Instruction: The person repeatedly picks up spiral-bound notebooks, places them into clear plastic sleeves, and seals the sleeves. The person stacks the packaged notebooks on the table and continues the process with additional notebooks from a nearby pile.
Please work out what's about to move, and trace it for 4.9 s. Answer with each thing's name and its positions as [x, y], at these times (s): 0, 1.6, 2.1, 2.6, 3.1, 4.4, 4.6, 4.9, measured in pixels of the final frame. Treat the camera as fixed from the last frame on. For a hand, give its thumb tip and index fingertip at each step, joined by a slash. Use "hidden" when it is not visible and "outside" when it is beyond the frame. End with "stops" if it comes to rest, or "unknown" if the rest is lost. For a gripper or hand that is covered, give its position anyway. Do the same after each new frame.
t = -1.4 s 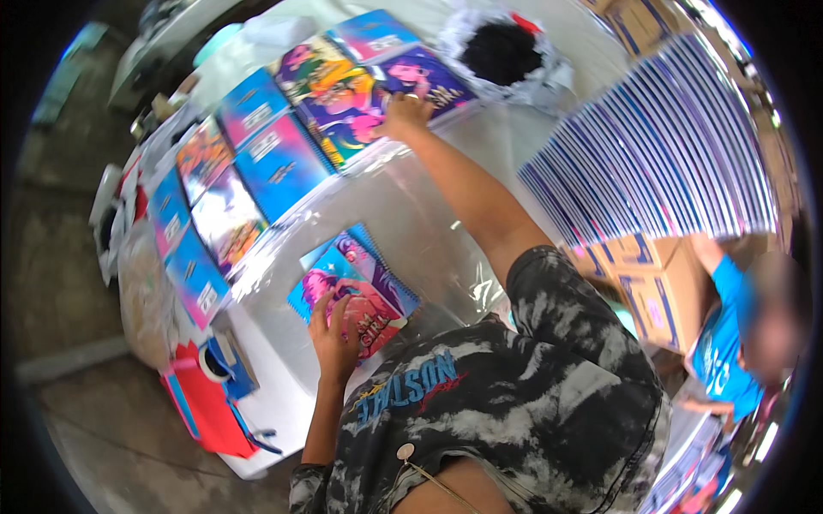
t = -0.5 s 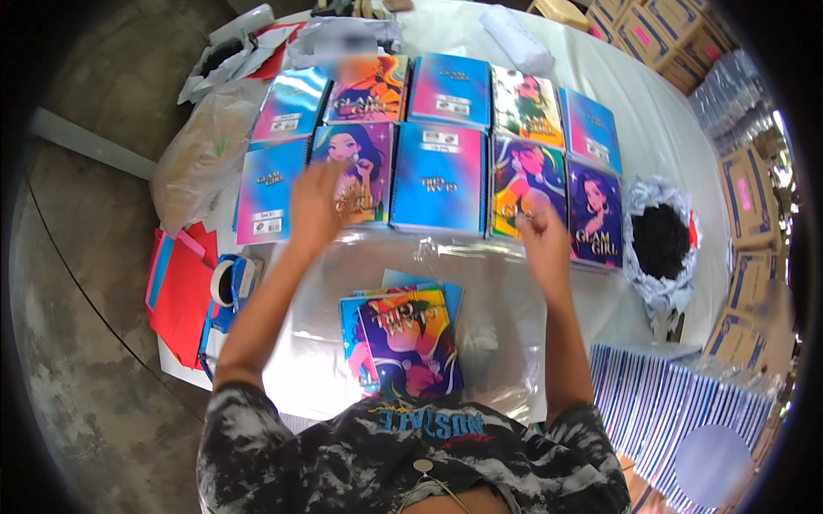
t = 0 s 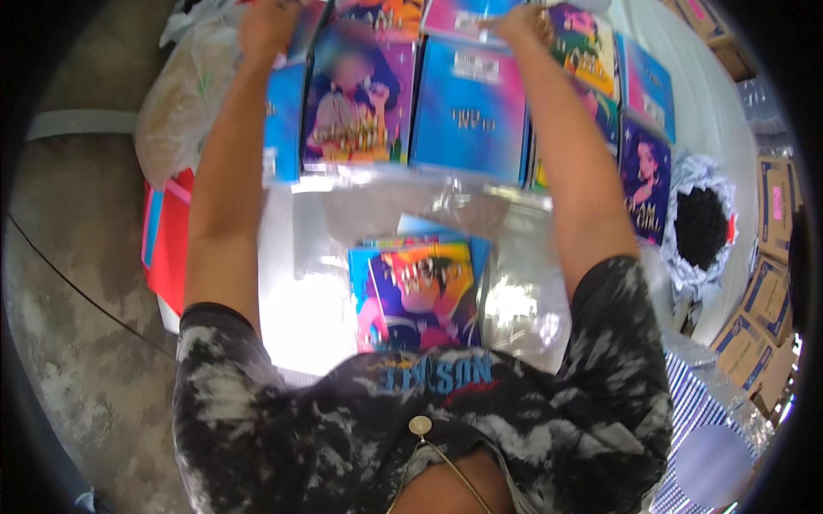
orange Glam Girl notebook: [379, 15] [351, 300] [355, 267] stops
green and cream Glam Girl notebook: [579, 45] [679, 145] [417, 327] stops
blue and pink spiral notebook: [647, 87] [647, 87] [647, 87] [653, 84] [486, 197] stops
left hand: [288, 6]/[283, 0] [323, 289]/[318, 287] [400, 322]/[379, 289] [414, 322]/[402, 288] [417, 342]/[406, 320] [365, 376]/[345, 372] [366, 395]/[355, 392] [391, 399]/[386, 396]
right hand: [490, 16]/[537, 0] [658, 170]/[663, 150] [494, 243]/[473, 230] [689, 98]/[690, 98] [590, 175]/[609, 141] [657, 346]/[656, 350] [659, 337]/[656, 340] [657, 349]/[651, 348]

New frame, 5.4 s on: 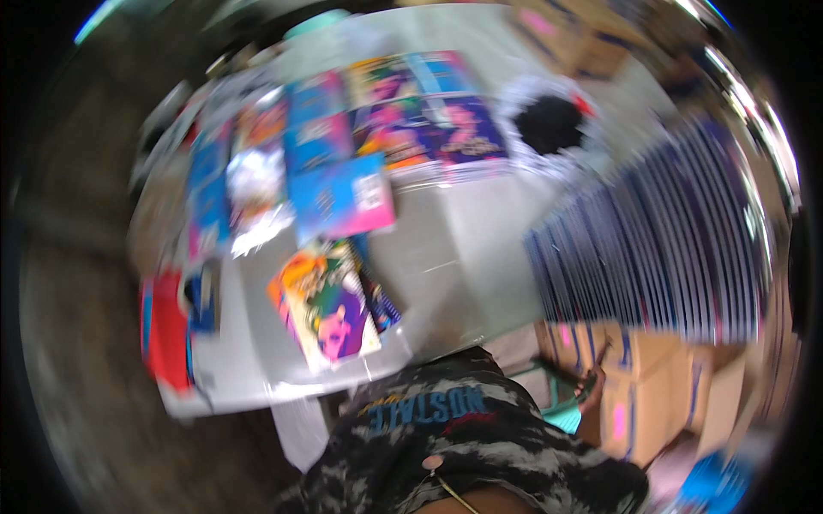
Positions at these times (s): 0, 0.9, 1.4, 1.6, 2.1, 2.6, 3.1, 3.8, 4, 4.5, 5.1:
stack of assorted spiral notebooks: [334, 302] [334, 302] [334, 302] [334, 302] [334, 302] [334, 302] [334, 302] [333, 307] [317, 299] [337, 311] [388, 313]
blue and pink spiral notebook: [341, 198] [341, 198] [341, 198] [341, 198] [341, 198] [341, 198] [292, 244] [329, 313] [327, 330] [346, 330] [393, 336]
black smartphone: [585, 387] [341, 328] [190, 317] [167, 306] [174, 300] [175, 312] stops
left hand: [343, 424]/[339, 420] [275, 358]/[251, 315] [236, 313]/[214, 293] [192, 298]/[171, 298] [177, 301]/[157, 305] [286, 298]/[268, 293] [270, 271]/[213, 245] [314, 302]/[298, 299] [298, 328]/[276, 295] [331, 346]/[292, 294] [351, 334]/[348, 315]
right hand: [599, 366]/[591, 373] [362, 367]/[357, 316] [251, 338]/[234, 298] [293, 299]/[291, 273] [453, 281]/[466, 268] [395, 226]/[419, 211] [325, 241]/[319, 232] [341, 292]/[349, 271] [355, 326]/[364, 267] [367, 330]/[377, 257] [395, 315]/[395, 290]

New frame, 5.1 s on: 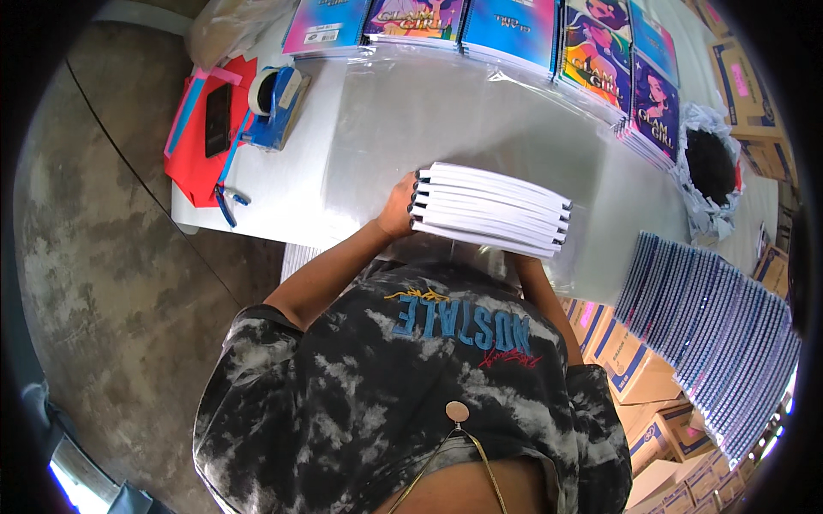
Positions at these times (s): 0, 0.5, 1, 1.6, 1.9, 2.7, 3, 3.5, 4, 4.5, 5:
stack of assorted spiral notebooks: [490, 212] [479, 155] [470, 150] [465, 151] [465, 151] [473, 161] [475, 162] [471, 160] [476, 164] stops
blue and pink spiral notebook: [484, 238] [479, 154] [469, 150] [465, 151] [465, 151] [473, 161] [475, 162] [471, 160] [476, 164] stops
clear plastic sleeve: [463, 141] [463, 141] [463, 141] [474, 178] [477, 179] [462, 167] [464, 168] [467, 168] [478, 170] [481, 165] [473, 169]
left hand: [437, 212]/[443, 190] [454, 200]/[440, 175] [441, 172]/[415, 168] [392, 131]/[382, 134] [405, 136]/[393, 146] [427, 92]/[421, 57] [526, 20]/[504, 3] [454, 136]/[444, 98] [469, 224]/[464, 181] [255, 116]/[260, 126] [222, 144]/[224, 142]
right hand: [496, 218]/[509, 193] [486, 192]/[498, 193] [493, 173]/[505, 193] [575, 182]/[575, 188] [572, 185]/[570, 186] [465, 161]/[472, 165] [464, 163]/[473, 169] [471, 157]/[475, 162] [472, 164]/[478, 171] [472, 179]/[473, 166] [471, 179]/[476, 109]

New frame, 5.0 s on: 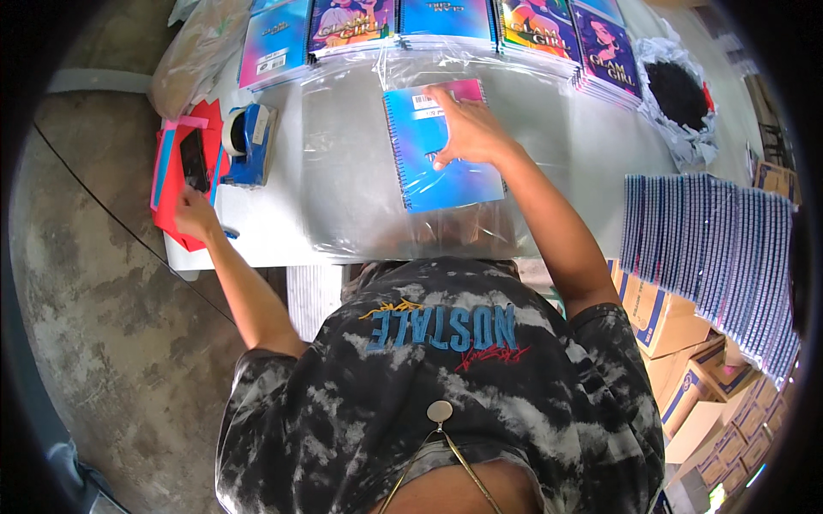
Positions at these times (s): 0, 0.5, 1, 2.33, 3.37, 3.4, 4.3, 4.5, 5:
stack of assorted spiral notebooks: [444, 146] [439, 144] [459, 105] [467, 105] [464, 104] [460, 103] [455, 109] [456, 107] [469, 101]
clear plastic sleeve: [444, 154] [436, 149] [454, 105] [458, 106] [450, 120] [448, 120] [450, 125] [451, 118] [457, 113]
left hand: [200, 186]/[202, 183] [365, 125]/[342, 123] [384, 106]/[371, 73] [472, 137]/[466, 99] [230, 157]/[194, 149] [234, 172]/[202, 165] [231, 164]/[235, 167] [384, 119]/[407, 142] [432, 197]/[457, 202]
right hand: [441, 162]/[428, 93] [441, 136]/[476, 71] [477, 105]/[504, 68] [498, 119]/[508, 92] [466, 131]/[466, 140] [464, 131]/[465, 140] [462, 136]/[464, 147] [460, 137]/[463, 148] [477, 119]/[486, 108]

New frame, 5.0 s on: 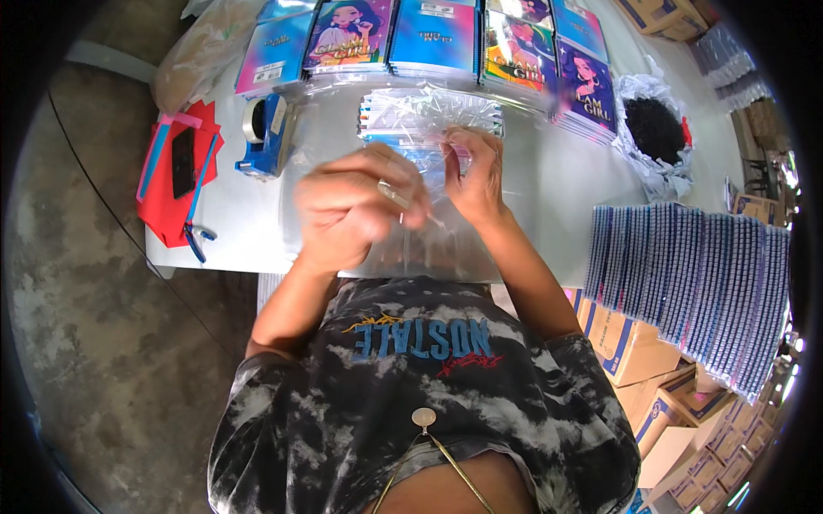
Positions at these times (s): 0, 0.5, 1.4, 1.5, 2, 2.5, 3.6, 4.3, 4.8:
stack of assorted spiral notebooks: [430, 126] [426, 137] [417, 141] [433, 129] [433, 129] [422, 110] [424, 116] [420, 124] [420, 128]
clear plastic sleeve: [427, 139] [417, 147] [410, 135] [416, 123] [438, 113] [419, 112] [420, 117] [422, 132] [419, 134]
left hand: [386, 208]/[412, 217] [424, 159]/[430, 183] [382, 123]/[376, 116] [385, 99]/[377, 109] [344, 6]/[340, 4] [383, 117]/[378, 95] [427, 143]/[436, 114] [229, 186]/[241, 188] [413, 142]/[408, 175]
right hand: [447, 146]/[454, 135] [437, 170]/[423, 129] [441, 137]/[462, 101] [437, 102]/[447, 105] [558, 59]/[550, 54] [423, 93]/[437, 62] [441, 134]/[448, 117] [437, 143]/[437, 150] [432, 145]/[429, 141]

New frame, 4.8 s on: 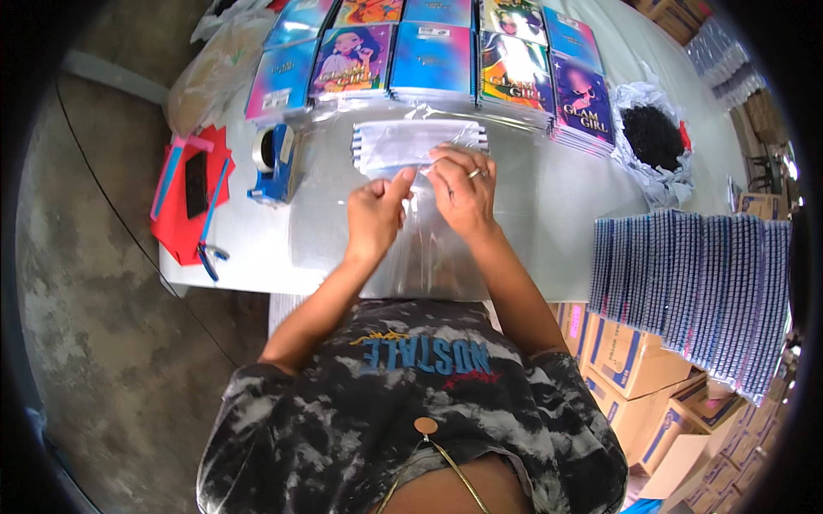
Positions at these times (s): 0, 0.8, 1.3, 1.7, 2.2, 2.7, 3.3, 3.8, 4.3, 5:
stack of assorted spiral notebooks: [419, 152] [415, 150] [409, 149] [407, 150] [574, 195] [732, 353] hidden hidden hidden [784, 319]
clear plastic sleeve: [419, 157] [420, 156] [416, 151] [406, 151] [556, 184] [703, 331] hidden [791, 290] [774, 295] hidden
clear plastic sleeve: [399, 244] [399, 244] [399, 244] [399, 244] [399, 244] [476, 158] [614, 274] [614, 274] [614, 274] [485, 199]
left hand: [413, 165]/[411, 197] [248, 189]/[263, 193] [384, 144]/[407, 169] [403, 189]/[393, 203] [446, 149]/[446, 80] [525, 112]/[517, 81] unknown
right hand: [433, 167]/[429, 164] [447, 171]/[415, 147] [452, 169]/[442, 122] [436, 181]/[423, 138] [602, 269]/[695, 217] [699, 437]/[730, 420] unknown

